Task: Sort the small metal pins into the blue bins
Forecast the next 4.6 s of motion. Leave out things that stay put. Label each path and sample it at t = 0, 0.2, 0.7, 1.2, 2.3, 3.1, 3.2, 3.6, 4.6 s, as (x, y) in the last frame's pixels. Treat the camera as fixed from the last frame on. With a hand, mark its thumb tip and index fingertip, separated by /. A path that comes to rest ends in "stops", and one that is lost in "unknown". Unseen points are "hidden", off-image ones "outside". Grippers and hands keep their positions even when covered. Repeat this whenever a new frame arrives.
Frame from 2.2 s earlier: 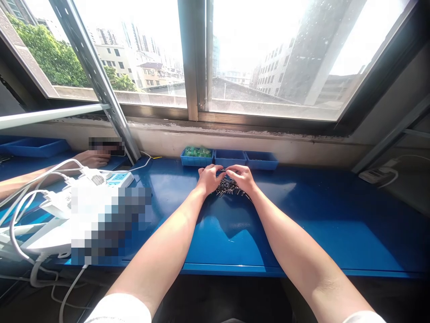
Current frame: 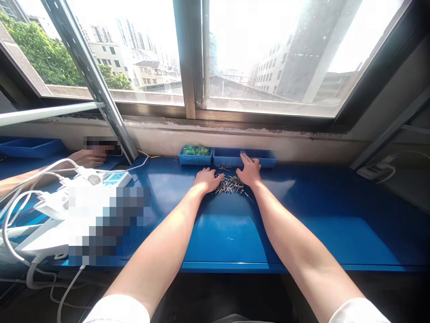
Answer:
small metal pin: hidden hidden hidden hidden hidden hidden (224, 171) (224, 168) (232, 166)
right hand: (239, 169)/(241, 155) (235, 171)/(237, 156) (232, 169)/(232, 162) (225, 177)/(226, 178) (225, 177)/(224, 177) (227, 172)/(226, 175) (228, 171)/(225, 173) (226, 168)/(224, 167) (234, 167)/(231, 160)

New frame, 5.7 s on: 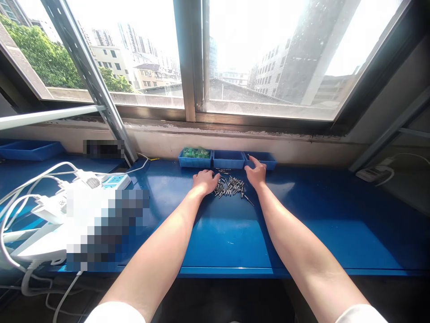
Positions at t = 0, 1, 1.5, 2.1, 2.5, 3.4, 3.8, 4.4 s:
small metal pin: hidden hidden hidden hidden (226, 172) (222, 169) (245, 161) hidden
left hand: (220, 173)/(215, 176) (224, 176)/(216, 173) (227, 181)/(218, 173) (227, 181)/(218, 174) (223, 172)/(224, 171) (219, 167)/(221, 172) (217, 165)/(217, 169) (222, 170)/(217, 170)
right hand: (248, 167)/(249, 157) (238, 169)/(240, 156) (229, 175)/(226, 173) (229, 176)/(229, 179) (230, 172)/(228, 176) (227, 170)/(226, 168) (246, 165)/(246, 157) (244, 168)/(245, 159)

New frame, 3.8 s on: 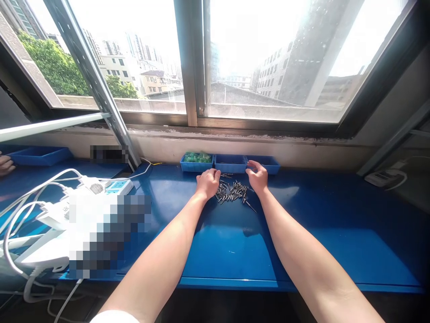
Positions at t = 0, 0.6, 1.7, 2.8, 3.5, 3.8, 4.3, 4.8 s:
left hand: (219, 170)/(219, 173) (223, 175)/(219, 174) (227, 188)/(228, 181) (227, 179)/(230, 177) (226, 177)/(228, 175) (227, 178)/(229, 178) (226, 177)/(227, 177) (209, 178)/(212, 176)
right hand: (248, 170)/(248, 162) (246, 173)/(247, 164) (229, 183)/(227, 184) (229, 174)/(230, 172) (229, 173)/(231, 183) (232, 170)/(233, 183) (237, 168)/(229, 176) unknown

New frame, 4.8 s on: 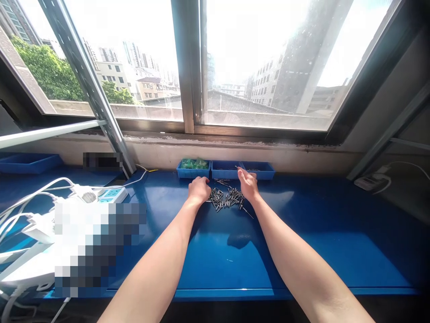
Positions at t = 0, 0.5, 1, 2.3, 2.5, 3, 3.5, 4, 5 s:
small metal pin: hidden hidden hidden (221, 181) (221, 180) (230, 170) hidden hidden hidden
left hand: (206, 185)/(209, 182) (207, 189)/(211, 186) (216, 188)/(218, 186) (224, 174)/(220, 177) (223, 173)/(220, 177) (208, 171)/(206, 173) (209, 185)/(208, 185) (223, 191)/(219, 189) (230, 190)/(231, 187)

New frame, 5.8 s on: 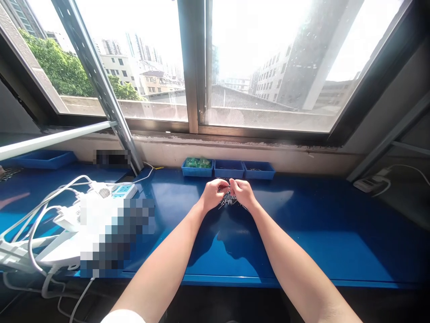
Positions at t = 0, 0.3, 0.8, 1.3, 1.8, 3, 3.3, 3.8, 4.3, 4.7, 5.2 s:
small metal pin: (229, 184) (226, 184) (228, 184) (227, 183) (228, 180) (231, 178) (234, 168) hidden hidden hidden hidden
left hand: (229, 188)/(230, 187) (225, 186)/(227, 186) (225, 188)/(228, 186) (226, 188)/(228, 186) (224, 186)/(224, 179) (231, 179)/(233, 178) (224, 174)/(225, 170) (225, 181)/(225, 180) (225, 183)/(225, 183) (226, 181)/(228, 179) (229, 180)/(232, 180)
right hand: (231, 180)/(231, 193) (228, 185)/(227, 185) (229, 186)/(228, 185) (230, 186)/(227, 184) (233, 184)/(231, 178) (234, 183)/(232, 177) (236, 175)/(234, 166) (232, 185)/(233, 182) (229, 187)/(230, 186) (230, 184)/(231, 183) (234, 179)/(236, 180)

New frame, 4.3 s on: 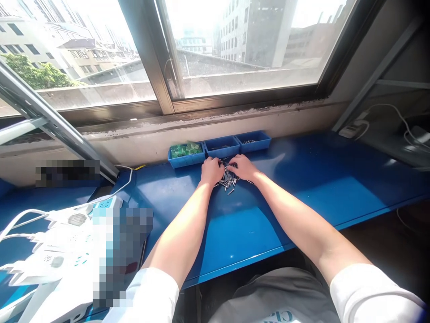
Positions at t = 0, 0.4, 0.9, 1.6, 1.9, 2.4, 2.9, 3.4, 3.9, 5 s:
small metal pin: hidden (226, 161) (231, 159) (229, 158) (230, 149) hidden hidden hidden hidden hidden
left hand: (222, 164)/(222, 164) (223, 162)/(225, 158) (227, 160)/(230, 159) (219, 156)/(221, 157) (211, 160)/(213, 157) (214, 161)/(214, 159) (209, 155)/(213, 161) (217, 168)/(216, 167) (221, 168)/(220, 165) (215, 160)/(216, 162)
right hand: (228, 167)/(228, 166) (229, 164)/(230, 162) (233, 157)/(235, 158) (232, 159)/(230, 158) (233, 153)/(230, 149) (249, 143)/(246, 134) (235, 165)/(232, 158) (228, 170)/(226, 168) (229, 164)/(226, 164) (228, 160)/(226, 159)

